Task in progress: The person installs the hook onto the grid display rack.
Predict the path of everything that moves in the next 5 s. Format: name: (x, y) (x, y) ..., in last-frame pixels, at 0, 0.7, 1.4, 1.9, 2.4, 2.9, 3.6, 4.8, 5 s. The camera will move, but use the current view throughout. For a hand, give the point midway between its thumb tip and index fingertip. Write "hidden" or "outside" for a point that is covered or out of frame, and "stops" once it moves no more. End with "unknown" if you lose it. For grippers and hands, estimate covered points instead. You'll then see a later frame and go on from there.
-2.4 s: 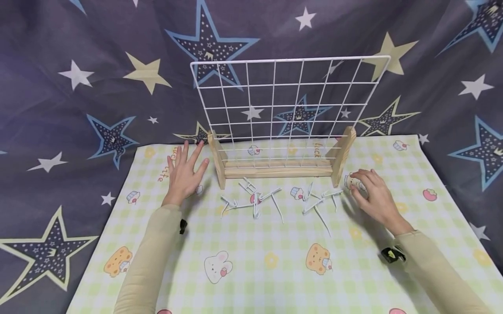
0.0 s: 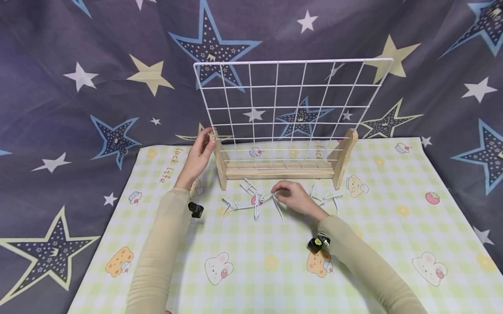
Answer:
white metal hook: (273, 197) (272, 198) (272, 198) (273, 195) (277, 191) (282, 184) (286, 174) (291, 155) (292, 152)
right hand: (267, 194) (265, 195) (267, 191) (270, 189) (273, 185) (278, 177) (284, 168) (289, 149) (291, 146)

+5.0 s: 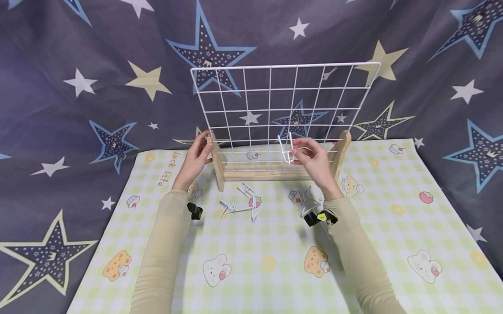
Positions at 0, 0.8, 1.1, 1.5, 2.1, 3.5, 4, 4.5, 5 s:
white metal hook: (288, 154) (285, 136) (283, 129) (283, 123) (283, 126) stops
right hand: (286, 147) (284, 131) (283, 125) (282, 118) (281, 120) (281, 138) (283, 151) (287, 161) (300, 172)

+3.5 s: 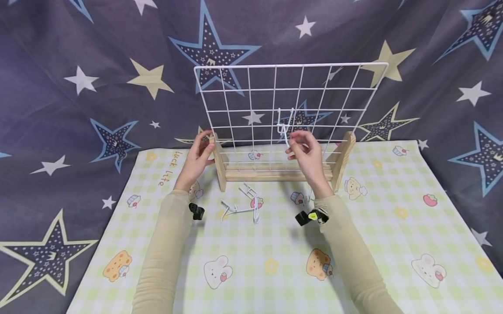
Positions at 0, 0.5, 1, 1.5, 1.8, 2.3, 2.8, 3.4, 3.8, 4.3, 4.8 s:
white metal hook: (316, 212) (316, 212) (316, 212) (316, 212) (316, 212) (316, 212) (315, 211) (315, 211) (312, 209) (310, 208) (308, 205)
right hand: (284, 138) (286, 151) (290, 162) (303, 173) (306, 180) (309, 194) (311, 205) (311, 203) (310, 204) (309, 202) (304, 200)

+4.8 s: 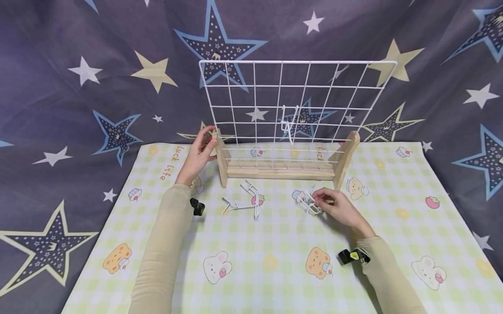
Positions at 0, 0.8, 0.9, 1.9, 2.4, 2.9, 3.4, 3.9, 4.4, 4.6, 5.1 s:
white metal hook: (310, 204) (311, 194) (311, 192) (304, 174) (304, 165) (304, 162) (300, 165) (299, 166) (298, 165) stops
right hand: (306, 199) (307, 187) (307, 186) (301, 169) (303, 160) (303, 157) (299, 161) (298, 163) (297, 169) (298, 172) (299, 177)

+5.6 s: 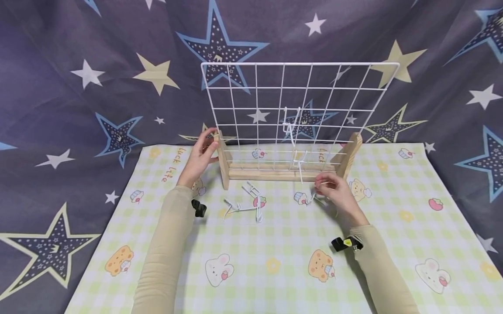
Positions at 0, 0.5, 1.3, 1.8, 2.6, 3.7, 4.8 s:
white metal hook: (335, 206) (335, 206) (336, 200) (336, 201) (335, 199) (340, 195) (334, 185)
right hand: (309, 182) (319, 184) (334, 188) (337, 193) (336, 199) (338, 195) (334, 185)

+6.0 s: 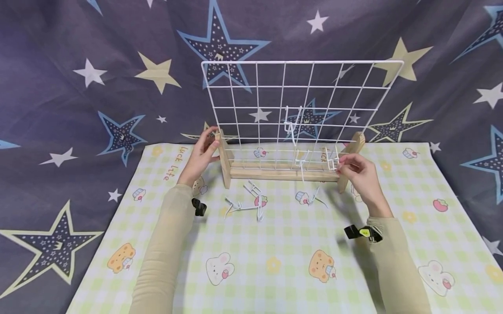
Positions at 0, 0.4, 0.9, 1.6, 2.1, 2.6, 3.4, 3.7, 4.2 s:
white metal hook: (332, 162) (331, 157) (329, 153) (328, 149) (328, 154) stops
right hand: (332, 165) (330, 159) (328, 154) (326, 151) (327, 156) (323, 160) (320, 172) (320, 176) (318, 180)

